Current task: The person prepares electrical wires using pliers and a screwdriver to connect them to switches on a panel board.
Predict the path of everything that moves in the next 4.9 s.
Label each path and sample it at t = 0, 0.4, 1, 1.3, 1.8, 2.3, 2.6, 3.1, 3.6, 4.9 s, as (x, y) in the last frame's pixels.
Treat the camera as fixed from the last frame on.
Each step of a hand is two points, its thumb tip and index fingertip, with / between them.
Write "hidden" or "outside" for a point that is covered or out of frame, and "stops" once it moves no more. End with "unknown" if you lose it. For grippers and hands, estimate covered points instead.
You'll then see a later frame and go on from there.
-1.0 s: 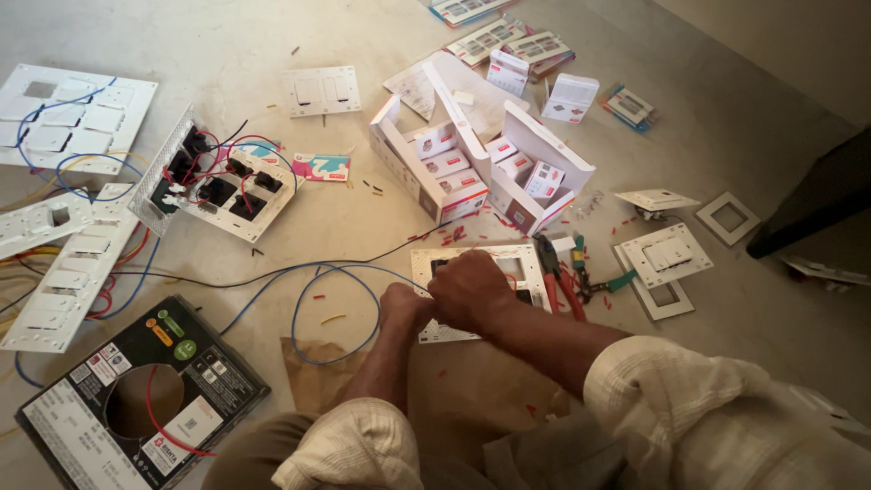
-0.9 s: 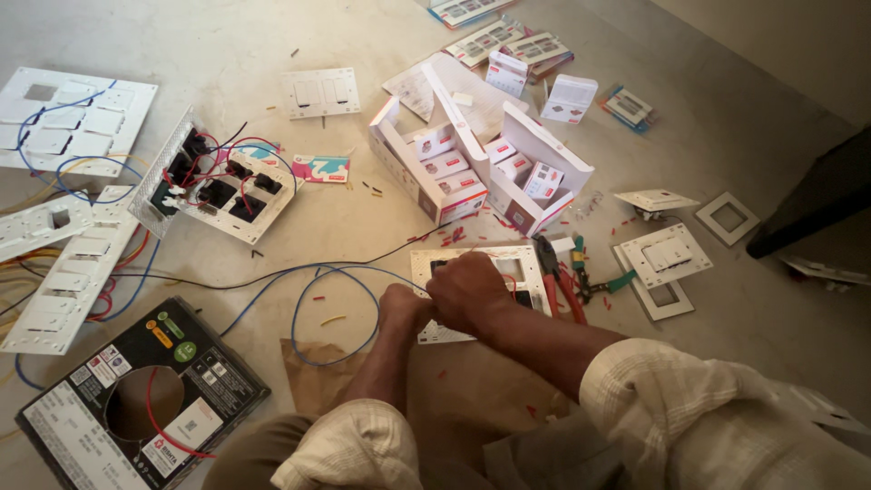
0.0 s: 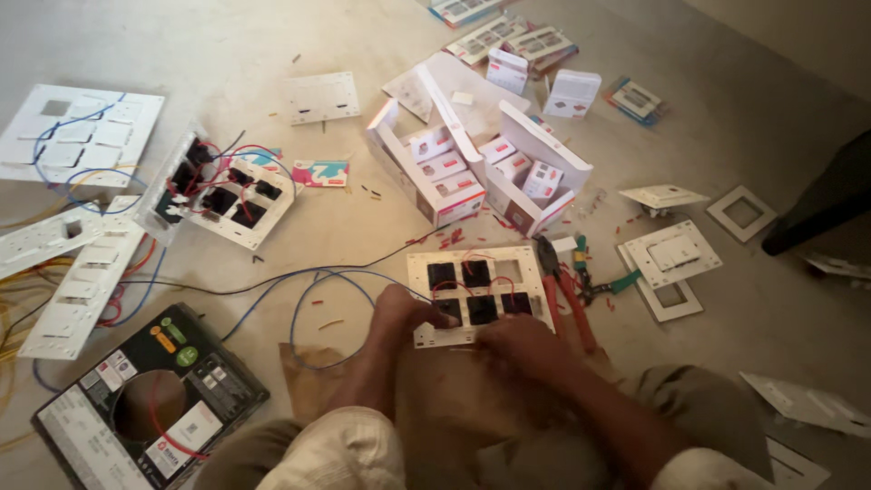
long blue wire: (340, 271) (346, 273) (326, 277) (335, 280) (351, 273) (353, 261) (352, 260) (353, 247) (367, 259) (360, 245)
yellow-handled screwdriver: (485, 351) (481, 373) stops
left hand: (448, 326)/(441, 306) (435, 319)/(405, 299) (381, 274)/(381, 260) (379, 290)/(383, 290) (405, 257)/(390, 270) (493, 292)/(474, 293) (485, 267)/(472, 273) (499, 315)/(496, 320) (502, 323)/(493, 319) (491, 312)/(491, 310)
right hand: (492, 359)/(483, 347) (488, 355)/(478, 336) (506, 332)/(492, 307) (506, 330)/(493, 307) (503, 329)/(490, 305) (502, 319)/(488, 302) (514, 314)/(517, 283) (505, 296)/(507, 294) (509, 311)/(506, 302) (547, 291)/(563, 286)

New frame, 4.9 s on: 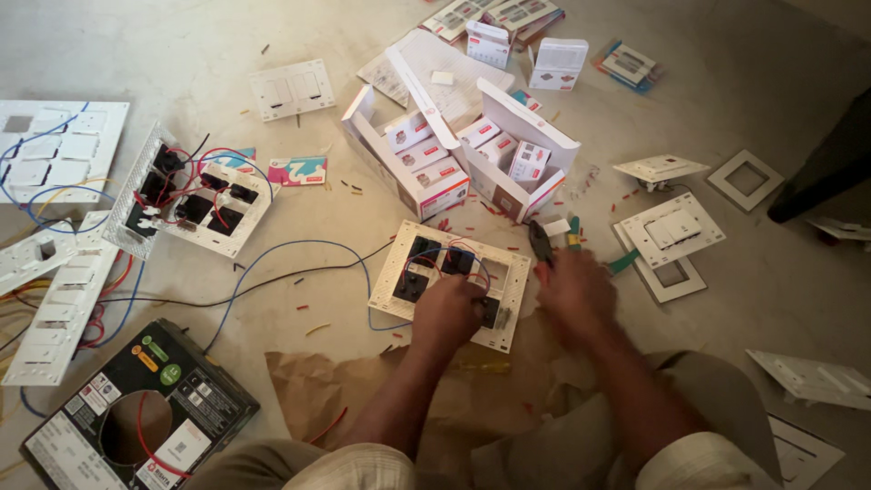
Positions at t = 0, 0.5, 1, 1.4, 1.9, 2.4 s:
red-handled pliers: (554, 272) (548, 270) (531, 294) (525, 299) stops
left hand: (478, 303)/(479, 301) (471, 290)/(475, 291) (469, 276)/(468, 275) stops
right hand: (537, 277)/(554, 271) (542, 291)/(563, 288) (535, 319)/(537, 325) (528, 321)/(526, 326) (538, 319)/(538, 329) (535, 322)/(536, 324)

